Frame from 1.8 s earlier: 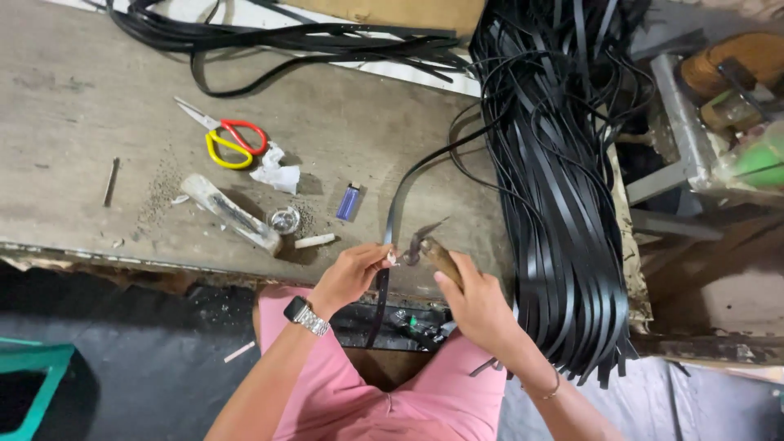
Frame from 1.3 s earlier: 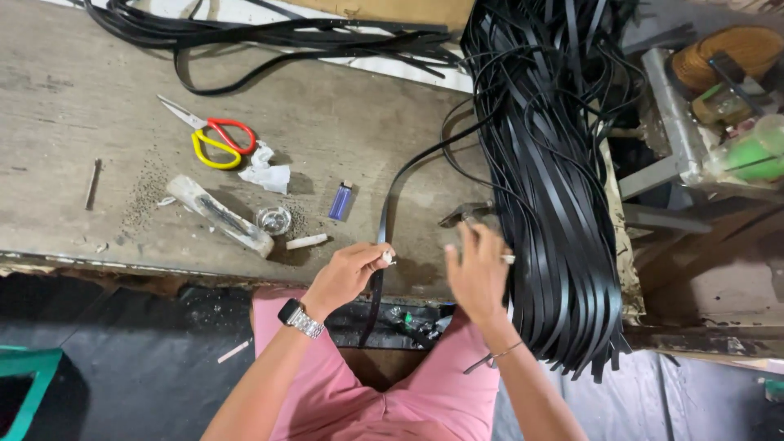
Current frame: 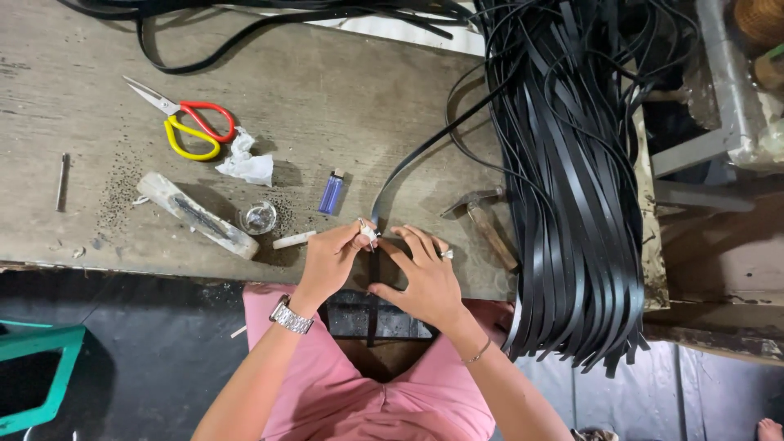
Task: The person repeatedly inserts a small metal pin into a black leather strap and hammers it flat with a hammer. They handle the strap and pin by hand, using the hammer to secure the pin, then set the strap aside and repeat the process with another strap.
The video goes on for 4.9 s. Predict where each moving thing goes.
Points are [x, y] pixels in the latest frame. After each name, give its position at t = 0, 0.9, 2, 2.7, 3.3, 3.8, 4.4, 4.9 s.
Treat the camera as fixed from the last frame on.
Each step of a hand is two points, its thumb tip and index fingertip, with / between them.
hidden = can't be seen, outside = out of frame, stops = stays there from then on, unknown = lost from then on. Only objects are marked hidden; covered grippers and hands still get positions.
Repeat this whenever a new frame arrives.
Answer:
wooden-handled hammer: [485, 225] [486, 218] [459, 227] [493, 219] [493, 219] [493, 219] [489, 214] [422, 245]
metal punch pin with white wrapping: [369, 233] [382, 245] [380, 250] [375, 242] [361, 229] [366, 230] [376, 239] [379, 242]
left hand: [370, 236]/[376, 232] [382, 252]/[383, 241] [375, 250]/[381, 245] [374, 248]/[376, 249] [362, 234]/[364, 232] [366, 235]/[368, 230] [378, 246]/[374, 241] [379, 247]/[379, 239]
right hand: [369, 288]/[378, 242] [483, 231]/[500, 223] [457, 249]/[472, 228] [375, 272]/[380, 240] [376, 274]/[377, 237] [377, 274]/[378, 238] [482, 234]/[503, 221] [417, 266]/[430, 245]

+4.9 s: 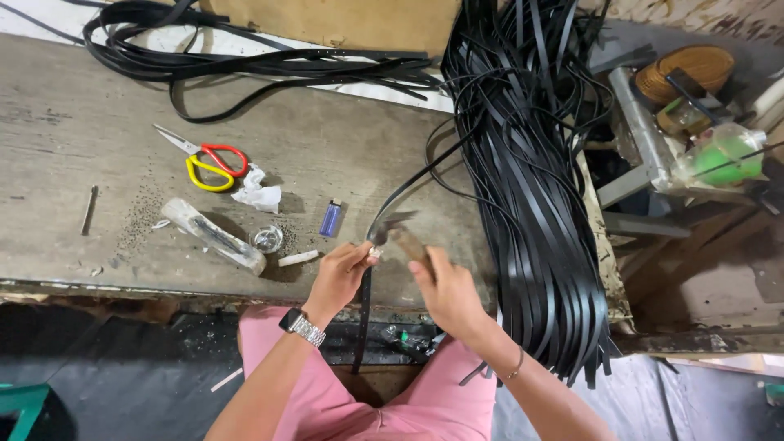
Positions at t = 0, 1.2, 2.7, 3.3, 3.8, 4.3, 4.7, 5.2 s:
wooden-handled hammer: [412, 247] [471, 236] stops
metal punch pin with white wrapping: [374, 252] [366, 244] [331, 278] [338, 285] [347, 287] [348, 287] [354, 291] [361, 295]
black leather strap: [404, 186] [398, 189] [387, 188] stops
thin metal needle: hidden hidden hidden [386, 303] [392, 304] [392, 304] [390, 307] [399, 314]
left hand: [373, 257]/[373, 250] [370, 247]/[366, 251] [319, 280]/[336, 274] [331, 285]/[348, 281] [342, 288]/[356, 284] [343, 288]/[356, 285] [350, 291]/[365, 287] [359, 296]/[374, 292]
right hand: [408, 267]/[417, 252] [361, 283]/[374, 252] [417, 268]/[418, 271] [398, 304]/[402, 298] [407, 309]/[414, 303] [406, 309]/[414, 303] [405, 309]/[412, 304] [412, 316]/[417, 314]

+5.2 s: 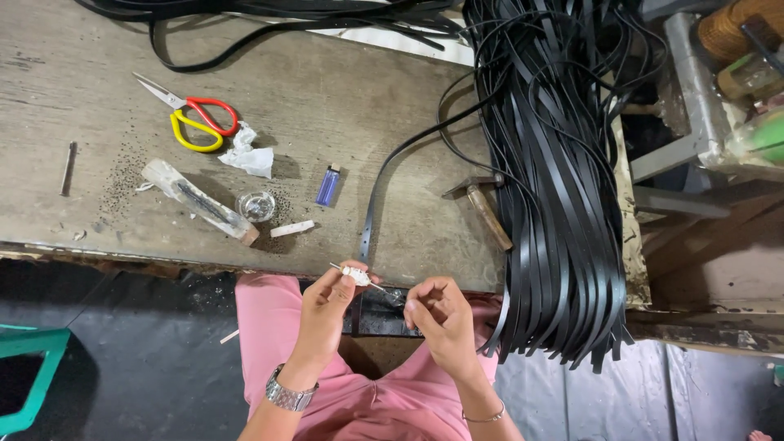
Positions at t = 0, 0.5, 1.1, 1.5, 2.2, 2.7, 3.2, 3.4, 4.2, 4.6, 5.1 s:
metal punch pin with white wrapping: [356, 276] [365, 284] [369, 249] [377, 240] [382, 249] [384, 251] [357, 214] [352, 214] [347, 210] [349, 203] [339, 198]
thin metal needle: [397, 296] hidden hidden hidden hidden hidden [437, 230] [438, 228] hidden hidden hidden
left hand: [353, 278]/[371, 272] [361, 286]/[378, 278] [360, 238]/[367, 236] [363, 234]/[370, 230] [370, 256]/[376, 240] [371, 256]/[377, 242] [355, 223]/[353, 210] [351, 222]/[349, 210] [355, 218]/[356, 195] [352, 214]/[352, 199] [346, 220]/[356, 210]
right hand: [412, 300]/[417, 298] [437, 287]/[439, 284] [445, 235]/[441, 233] [440, 237]/[436, 237] [440, 236]/[434, 235] [441, 238]/[436, 237] [443, 238]/[439, 230] [445, 238]/[440, 232] [441, 233]/[443, 226] [441, 237]/[445, 231] [445, 238]/[449, 232]

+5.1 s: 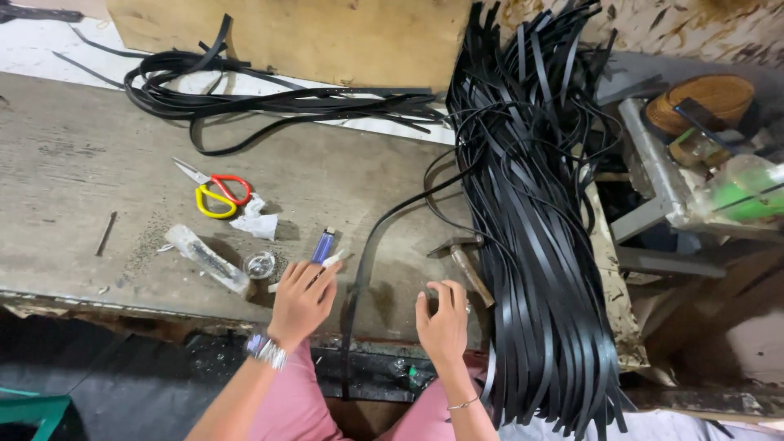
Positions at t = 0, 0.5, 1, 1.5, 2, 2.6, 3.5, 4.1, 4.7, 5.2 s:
black leather strap: [381, 219] [381, 221] [393, 216] [346, 182] [267, 147] [268, 127] stops
black leather strap: hidden hidden hidden hidden hidden hidden [511, 349] [515, 345] [385, 190] [365, 191]
left hand: [334, 278]/[342, 268] [350, 341]/[346, 324] [383, 211]/[388, 214] [331, 135]/[334, 137] [252, 113]/[261, 109] [241, 103]/[232, 89] [503, 346]/[514, 349] [515, 358]/[518, 365] [364, 345]/[365, 355] [371, 337]/[374, 356]
right hand: [427, 295]/[430, 289] [357, 353]/[368, 364] [441, 333]/[434, 346] [515, 289]/[510, 298] [513, 215]/[514, 216] [374, 181]/[375, 167] [595, 341]/[604, 332] [520, 334]/[520, 334] [389, 170]/[380, 159] [371, 276]/[367, 255]

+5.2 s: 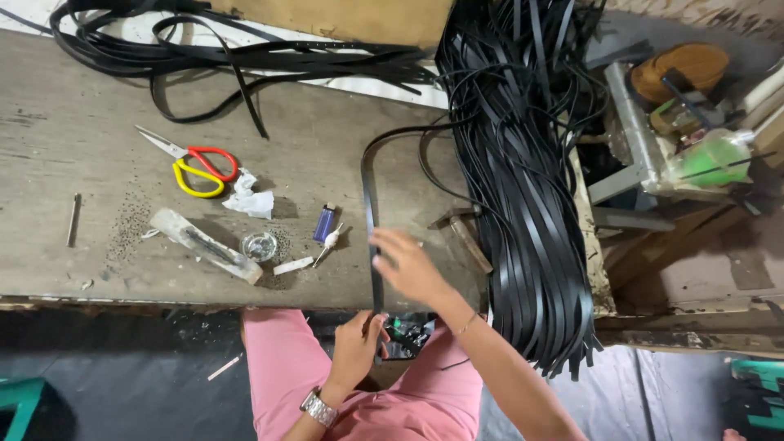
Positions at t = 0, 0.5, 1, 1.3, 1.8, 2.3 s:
metal punch pin with white wrapping: [331, 241] [331, 241] [338, 230] [363, 238] [362, 250] [350, 246]
left hand: [381, 316]/[384, 333] [346, 252]/[334, 243] [339, 243]/[332, 233] [370, 244]/[358, 228] [362, 251]/[360, 237] [346, 245]/[349, 233]
right hand: [377, 258]/[371, 236] [375, 290]/[377, 252] [375, 295]/[376, 250] [377, 285]/[377, 249] [368, 296]/[375, 247] [370, 294]/[374, 246]

